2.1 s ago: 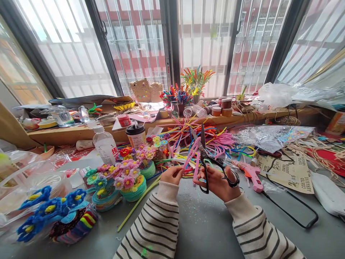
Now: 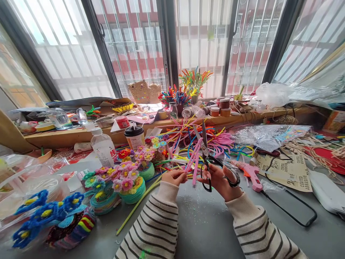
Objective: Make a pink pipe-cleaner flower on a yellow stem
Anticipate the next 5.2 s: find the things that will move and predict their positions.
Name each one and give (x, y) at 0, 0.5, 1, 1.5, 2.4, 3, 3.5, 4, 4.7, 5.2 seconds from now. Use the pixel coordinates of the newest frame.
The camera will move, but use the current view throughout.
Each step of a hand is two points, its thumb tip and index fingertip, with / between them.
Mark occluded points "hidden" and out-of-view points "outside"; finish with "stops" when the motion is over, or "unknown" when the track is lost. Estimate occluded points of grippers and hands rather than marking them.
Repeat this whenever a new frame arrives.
black-handled scissors: (206, 153) (205, 156) (210, 162) (206, 160) (201, 159) (203, 154) (203, 155) (206, 163) (209, 171) (209, 171)
bunch of pink pipe-cleaner pieces: (193, 156) (190, 158) (193, 163) (189, 157) (188, 155) (192, 157) (192, 158) (192, 158) (186, 154) (182, 160)
left hand: (188, 172)/(187, 174) (186, 172)/(185, 175) (186, 175)/(186, 176) (181, 171)/(182, 173) (183, 171)/(185, 168) (187, 175)/(189, 175) (188, 175)/(190, 175) (185, 174)/(187, 174) (180, 167)/(181, 168) (179, 168)/(179, 170)
right hand: (224, 166)/(207, 170) (225, 174)/(206, 170) (214, 168)/(215, 177) (211, 170)/(205, 171) (221, 175)/(199, 170) (221, 167)/(202, 170) (219, 171)/(207, 174) unknown

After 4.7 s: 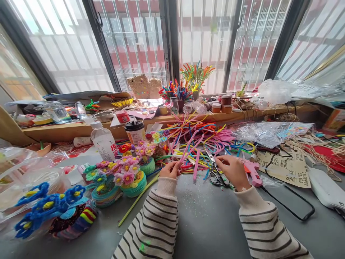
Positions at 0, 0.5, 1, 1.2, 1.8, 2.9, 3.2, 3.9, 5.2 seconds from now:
bunch of pink pipe-cleaner pieces: (187, 149) (183, 155) (191, 163) (192, 163) (189, 163) (186, 168) stops
left hand: (181, 162)/(181, 163) (180, 163)/(179, 165) (188, 167)/(186, 168) (188, 167)/(186, 165) (184, 166)/(180, 156) (183, 164)/(179, 158) (182, 164)/(178, 160) (181, 164)/(179, 164) (180, 162)/(175, 162)
right hand: (214, 160)/(212, 161) (203, 155)/(201, 156) (203, 156)/(200, 155) (205, 154)/(204, 153) (195, 165)/(191, 164) (187, 175)/(186, 172) (190, 173)/(189, 170) (192, 169)/(189, 163) (194, 168)/(191, 167)

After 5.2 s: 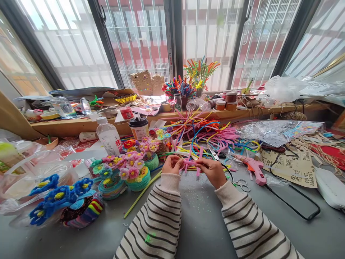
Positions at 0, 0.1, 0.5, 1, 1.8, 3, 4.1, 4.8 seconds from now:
bunch of pink pipe-cleaner pieces: (190, 163) (190, 163) (191, 164) (191, 164) (173, 152) (181, 163) (184, 162) (184, 162)
short pink pipe cleaner: (199, 163) (199, 163) (199, 163) (199, 163) (196, 156) (198, 162) hidden hidden
left hand: (184, 158)/(179, 158) (184, 158)/(178, 157) (190, 161)/(189, 159) (189, 159)/(187, 161) (177, 156)/(177, 158) (189, 161)/(188, 163) (186, 159)/(184, 160) (184, 160)/(182, 161)
right hand: (197, 164)/(194, 164) (197, 164)/(194, 164) (195, 165)/(192, 163) (193, 166)/(192, 169) (202, 168)/(201, 161) (208, 154)/(206, 153) (193, 169)/(191, 161) (193, 168)/(191, 164)

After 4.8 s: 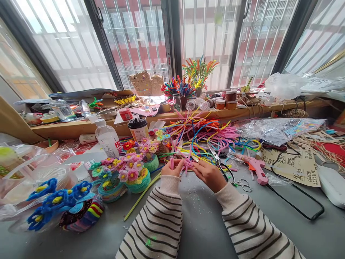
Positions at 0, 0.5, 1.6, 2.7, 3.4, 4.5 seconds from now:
left hand: (184, 160)/(182, 161) (185, 160)/(183, 161) (193, 166)/(193, 168) (185, 160)/(187, 164) (188, 162)/(188, 162) (188, 162)/(187, 162)
right hand: (193, 169)/(191, 164) (195, 167)/(192, 168) (200, 161)/(197, 161) (203, 158)/(202, 156) (205, 157)/(204, 154) (199, 162)/(198, 161)

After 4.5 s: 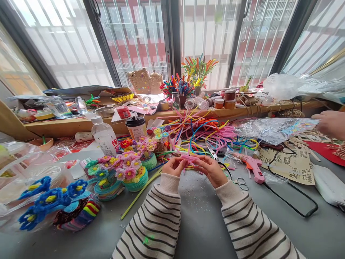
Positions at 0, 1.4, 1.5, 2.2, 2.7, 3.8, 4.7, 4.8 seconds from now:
bunch of pink pipe-cleaner pieces: (188, 158) (192, 164) (192, 165) (193, 167) (174, 153) (173, 156) (178, 156) (179, 157)
left hand: (187, 160)/(185, 160) (194, 169)/(192, 168) (194, 169)/(193, 167) (195, 169)/(195, 170) (179, 158)/(179, 156) (183, 158)/(177, 158) (188, 161)/(181, 157) (189, 162)/(183, 157)
right hand: (198, 160)/(197, 160) (195, 166)/(190, 158) (195, 165)/(191, 158) (196, 163)/(191, 159) (197, 168)/(196, 168) (203, 155)/(201, 154) (194, 162)/(196, 165) (194, 163)/(195, 166)

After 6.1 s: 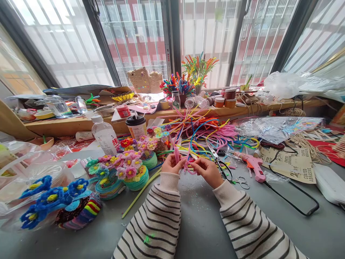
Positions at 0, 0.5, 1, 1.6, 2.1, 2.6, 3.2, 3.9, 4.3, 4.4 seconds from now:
bunch of pink pipe-cleaner pieces: (177, 155) (174, 155) (172, 156) (181, 157) (192, 162) (193, 169) (191, 165) (204, 156) stops
left hand: (187, 159)/(180, 157) (184, 158)/(177, 157) (183, 158)/(176, 157) (191, 161)/(186, 159) (194, 168)/(193, 167) (195, 173)/(194, 172) (195, 170)/(196, 170) (186, 165)/(185, 161) (181, 165)/(181, 161) (182, 165)/(181, 163)
right hand: (193, 165)/(193, 168) (190, 169)/(188, 165) (194, 163)/(192, 162) (202, 156)/(199, 153) (197, 161)/(197, 155) (196, 165)/(193, 158) (195, 164)/(191, 158) (209, 154)/(207, 153) (210, 155)/(210, 153) (210, 155)/(211, 153)

